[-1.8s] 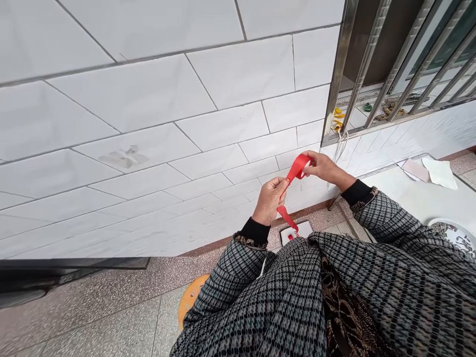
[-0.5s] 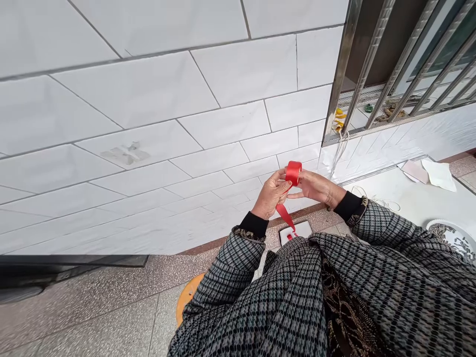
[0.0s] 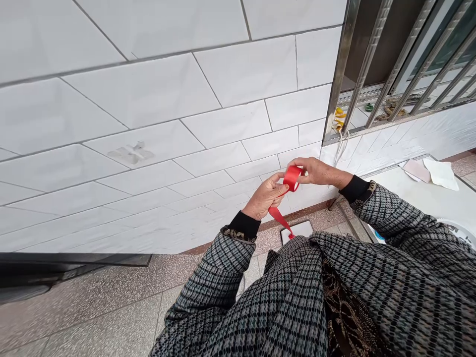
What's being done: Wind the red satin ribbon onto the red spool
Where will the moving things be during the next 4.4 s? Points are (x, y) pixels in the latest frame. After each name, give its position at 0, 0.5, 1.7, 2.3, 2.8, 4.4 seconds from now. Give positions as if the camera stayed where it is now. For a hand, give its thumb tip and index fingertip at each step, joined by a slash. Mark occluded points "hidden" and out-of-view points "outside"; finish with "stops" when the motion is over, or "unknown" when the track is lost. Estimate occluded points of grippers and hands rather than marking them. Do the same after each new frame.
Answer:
red ribbon spool: (292, 178) (303, 168) (301, 169) (296, 175) (295, 180) (283, 109)
red satin ribbon: (277, 215) (281, 213) (293, 214) (286, 216) (285, 216) (273, 175)
left hand: (292, 183)/(290, 176) (293, 178)/(285, 187) (303, 177)/(298, 168) (298, 183)/(298, 174) (296, 186)/(294, 183) (280, 108)/(280, 139)
right hand: (295, 180)/(288, 171) (303, 170)/(300, 164) (296, 173)/(295, 169) (293, 178)/(291, 179) (297, 183)/(289, 172) (284, 99)/(292, 108)

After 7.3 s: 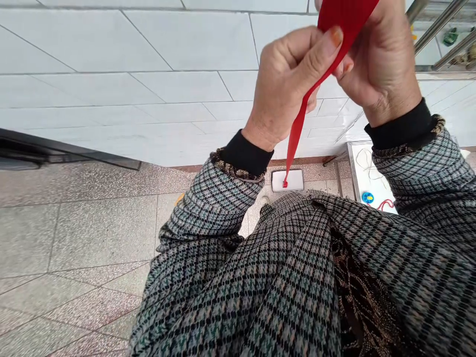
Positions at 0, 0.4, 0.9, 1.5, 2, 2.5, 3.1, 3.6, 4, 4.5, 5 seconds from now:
red ribbon spool: hidden (338, 34) outside (340, 99) (311, 143) (308, 162) (314, 200) (314, 195) (309, 179) (299, 173) (295, 177)
red satin ribbon: (297, 127) (292, 144) (311, 139) (305, 142) (304, 153) (303, 171) (299, 221) (300, 217) (295, 208) (288, 198) (286, 198)
left hand: (346, 18)/(336, 78) (321, 70)/(320, 102) (397, 13)/(364, 89) (323, 109)/(315, 132) (307, 148)/(304, 151) (303, 171)/(304, 170) (309, 218)/(304, 214) (309, 214)/(305, 210) (307, 194)/(303, 193) (297, 182)/(296, 174) (295, 185)/(293, 177)

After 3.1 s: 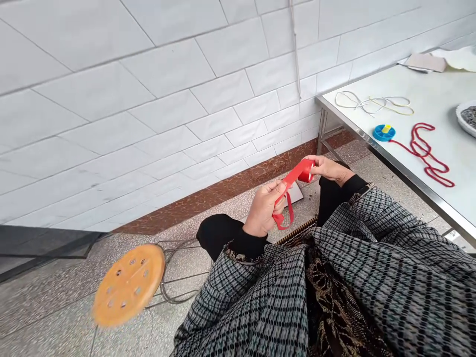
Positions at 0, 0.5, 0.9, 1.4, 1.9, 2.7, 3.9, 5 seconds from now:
red ribbon spool: (306, 170) (299, 159) (282, 141) (265, 143) (263, 152) (271, 155) (263, 153) (265, 157)
red satin ribbon: (281, 203) (282, 197) (271, 189) (262, 184) (260, 186) (258, 184) (261, 188) (264, 189)
left hand: (293, 183)/(290, 190) (293, 177)/(290, 184) (276, 150)/(277, 161) (261, 148)/(262, 147) (260, 156)/(261, 154) (256, 159)/(257, 169) (262, 159)/(264, 169) (264, 162)/(263, 158)
right hand: (306, 173)/(301, 166) (297, 164)/(294, 157) (278, 144)/(279, 143) (265, 149)/(266, 147) (261, 156)/(261, 156) (273, 159)/(268, 154) (263, 157)/(264, 158) (263, 161)/(263, 160)

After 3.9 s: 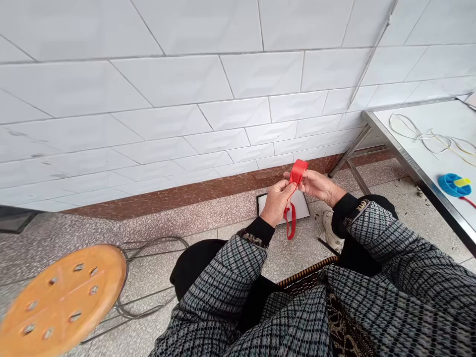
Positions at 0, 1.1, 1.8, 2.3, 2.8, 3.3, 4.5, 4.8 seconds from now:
red satin ribbon: (291, 218) (290, 217) (288, 219) (289, 216) (291, 216) (295, 211) (284, 219) (279, 221)
left hand: (301, 181)/(295, 191) (299, 182)/(295, 174) (301, 188)/(295, 183) (299, 183)/(295, 192) (300, 183)/(297, 192) (300, 181)/(296, 191) (302, 186)/(299, 172) (301, 189)/(297, 173)
right hand: (296, 174)/(295, 174) (292, 178)/(293, 176) (299, 184)/(294, 173) (301, 171)/(298, 167) (296, 175)/(296, 172) (298, 173)/(300, 171) (299, 178)/(295, 172) (296, 178)/(295, 174)

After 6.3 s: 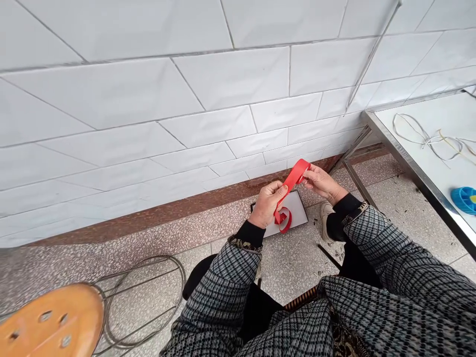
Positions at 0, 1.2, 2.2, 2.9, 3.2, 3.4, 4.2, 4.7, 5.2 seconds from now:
red ribbon spool: (302, 171) (298, 174) (292, 186) (300, 173) (294, 176) (291, 175) (290, 177) (290, 180) (287, 184)
left hand: (291, 186)/(284, 195) (299, 182)/(295, 175) (293, 195)/(290, 189) (287, 185)/(282, 193) (290, 185)/(285, 193) (290, 184)/(284, 191) (289, 186)/(283, 181) (295, 190)/(288, 181) (293, 193)/(287, 186)
right hand: (298, 174)/(299, 173) (294, 180)/(291, 176) (293, 192)/(285, 180) (299, 178)/(298, 172) (293, 180)/(297, 178) (289, 182)/(294, 180) (288, 181)/(293, 180) (289, 184)/(289, 183) (287, 188)/(282, 180)

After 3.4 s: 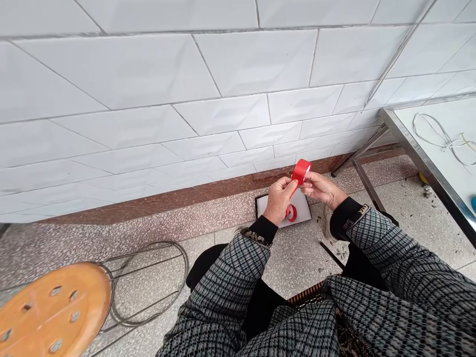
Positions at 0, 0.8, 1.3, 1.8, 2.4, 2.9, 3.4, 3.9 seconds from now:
red ribbon spool: (302, 171) (301, 172) (301, 176) (298, 180) (309, 169) (308, 171) (306, 173) (304, 175)
left hand: (301, 180)/(294, 187) (300, 181)/(293, 176) (307, 185)/(298, 177) (304, 189)/(297, 181) (303, 184)/(297, 190) (302, 185)/(295, 193) (305, 186)/(299, 195) (304, 185)/(295, 191)
right hand: (299, 177)/(304, 175) (298, 177)/(303, 176) (298, 180)/(299, 178) (297, 183)/(292, 175) (306, 171)/(303, 164) (306, 174)/(304, 169) (302, 175)/(300, 174) (300, 177)/(298, 176)

